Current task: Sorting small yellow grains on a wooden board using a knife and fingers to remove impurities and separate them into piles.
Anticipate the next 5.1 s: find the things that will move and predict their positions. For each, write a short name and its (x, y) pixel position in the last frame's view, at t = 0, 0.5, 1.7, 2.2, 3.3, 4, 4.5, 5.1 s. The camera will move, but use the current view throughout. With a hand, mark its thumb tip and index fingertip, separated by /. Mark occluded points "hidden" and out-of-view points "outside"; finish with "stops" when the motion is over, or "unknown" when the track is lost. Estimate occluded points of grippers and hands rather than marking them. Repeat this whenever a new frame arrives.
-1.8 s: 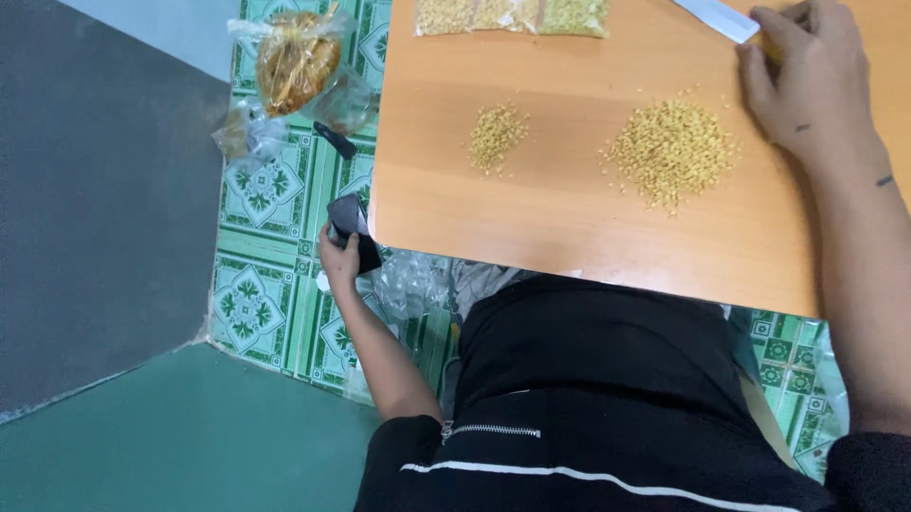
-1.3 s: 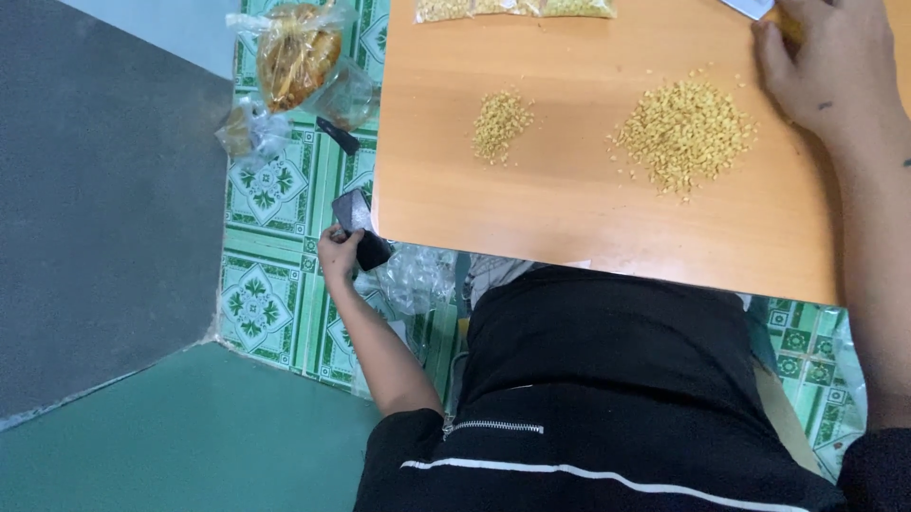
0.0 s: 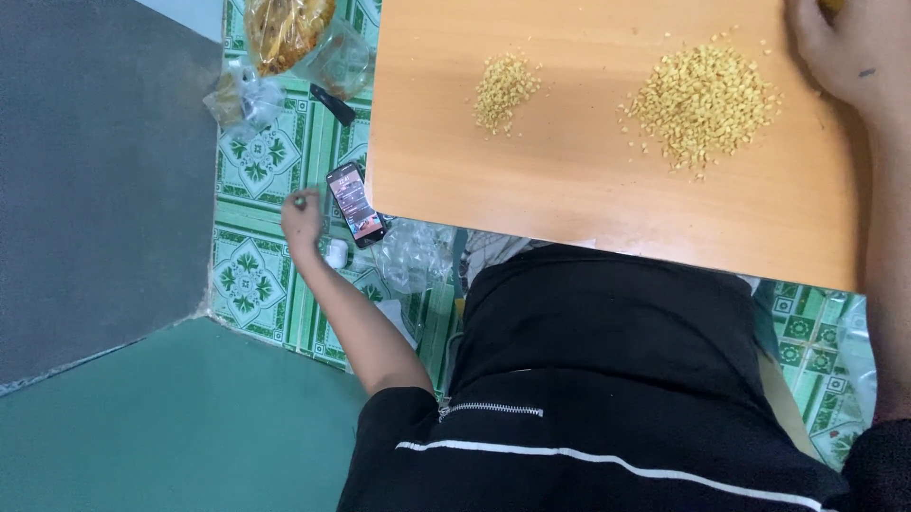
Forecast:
knife with yellow handle: (828, 4) (828, 4) outside outside outside (828, 50) (826, 53) (834, 49)
left hand: (315, 195)/(310, 196) (380, 106)/(378, 84) (612, 113)/(616, 104) (726, 9)/outside (723, 40)/(731, 22) (721, 55)/(729, 45) (719, 64)/(727, 48) (708, 63)/(718, 48)

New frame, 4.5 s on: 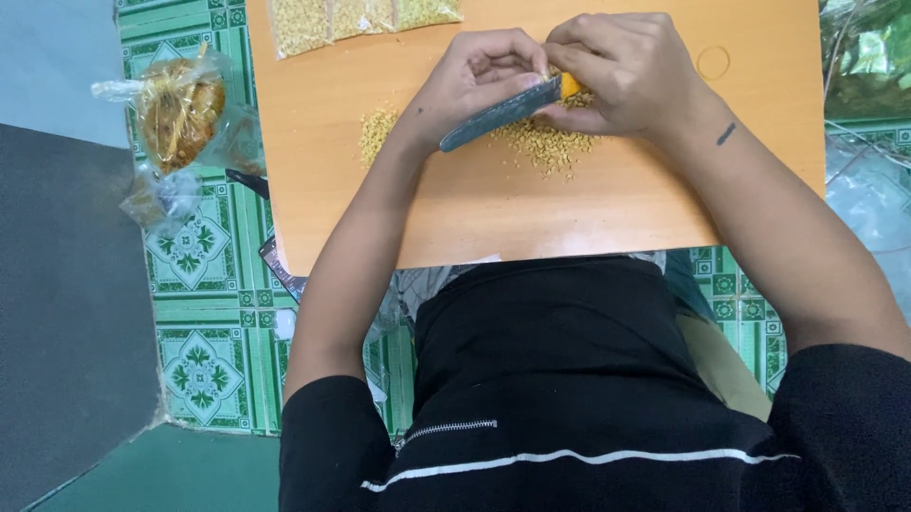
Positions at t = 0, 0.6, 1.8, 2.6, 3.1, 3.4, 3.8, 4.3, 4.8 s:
knife with yellow handle: (527, 101) (537, 92) (535, 113) (538, 113) (530, 122) (536, 118) (535, 117) (554, 88) (566, 64)
left hand: (540, 89)/(546, 74) (538, 88)/(541, 73) (540, 97)/(545, 87) (540, 104)/(544, 98) (550, 115)/(553, 106) (541, 107)/(547, 94) (534, 98)/(538, 88) (431, 52)/(430, 45) (382, 125)/(382, 116)
right hand: (527, 102)/(543, 52) (539, 95)/(549, 45) (546, 107)/(557, 61) (545, 111)/(559, 65) (534, 119)/(566, 82) (546, 116)/(563, 76) (545, 114)/(563, 74) (561, 90)/(575, 51) (572, 65)/(587, 43)

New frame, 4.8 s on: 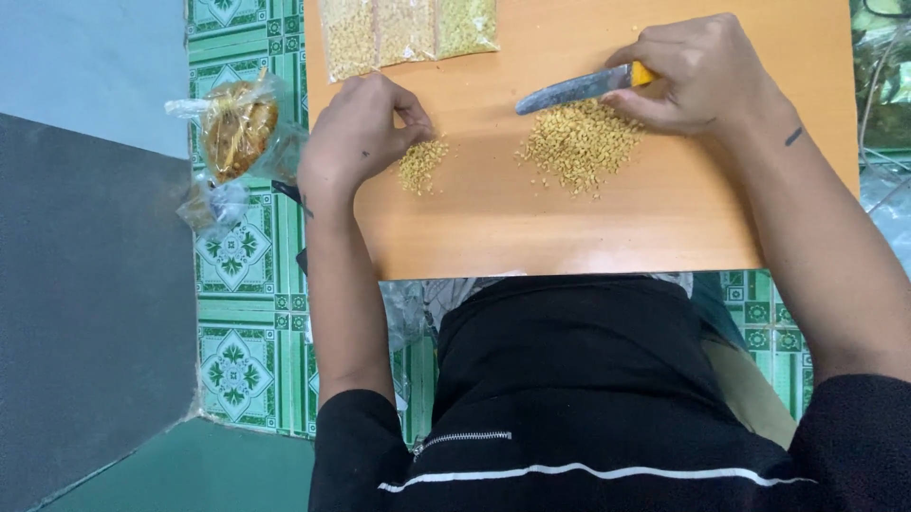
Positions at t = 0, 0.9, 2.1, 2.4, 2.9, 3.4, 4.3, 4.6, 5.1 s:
knife with yellow handle: (595, 84) (617, 40) (616, 42) (613, 43) (616, 43) (619, 22) (655, 19) stops
left hand: (418, 137)/(419, 129) (535, 115)/(539, 119) (526, 95)/(528, 93) (541, 98)/(532, 106) (540, 99)/(539, 102) (536, 72)/(533, 80) (561, 104)/(553, 102) (566, 104)/(566, 110) (554, 123)/(553, 117)
right hand: (601, 85)/(616, 64) (627, 52)/(641, 38) (625, 53)/(642, 42) (624, 53)/(641, 40) (622, 53)/(641, 44) (631, 42)/(657, 49) (655, 34)/(665, 13) stops

